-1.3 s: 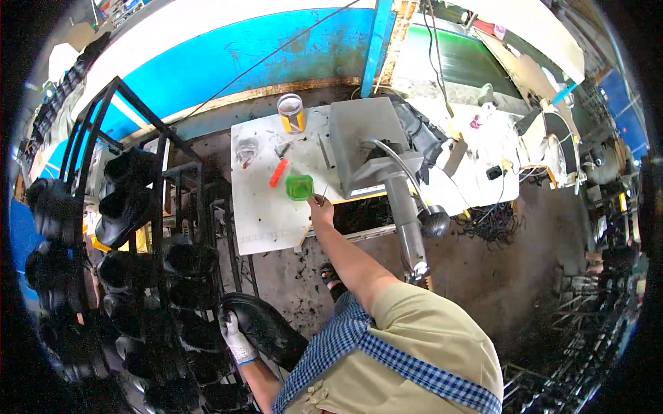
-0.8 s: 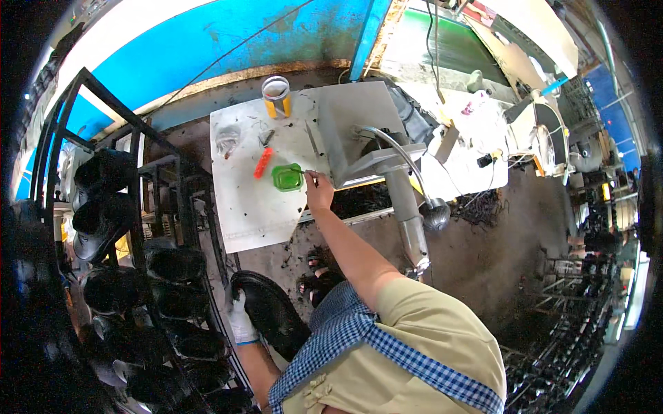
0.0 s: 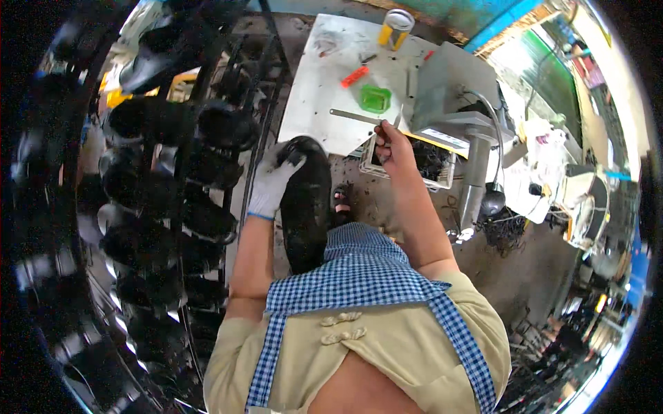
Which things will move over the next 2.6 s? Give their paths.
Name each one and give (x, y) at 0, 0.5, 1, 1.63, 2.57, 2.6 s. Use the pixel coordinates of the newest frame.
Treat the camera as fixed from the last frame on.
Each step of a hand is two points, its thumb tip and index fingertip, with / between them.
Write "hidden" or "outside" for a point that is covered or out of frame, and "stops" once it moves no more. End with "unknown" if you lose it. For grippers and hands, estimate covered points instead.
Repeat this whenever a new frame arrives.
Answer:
thin metal ruler: (356, 117) (337, 141) (385, 101) (371, 106) (395, 98) (395, 100)
right hand: (385, 122)/(380, 127) (372, 140)/(367, 140) (402, 107)/(399, 110) (394, 113)/(390, 119) (393, 111)/(394, 109) (395, 109)/(397, 107)

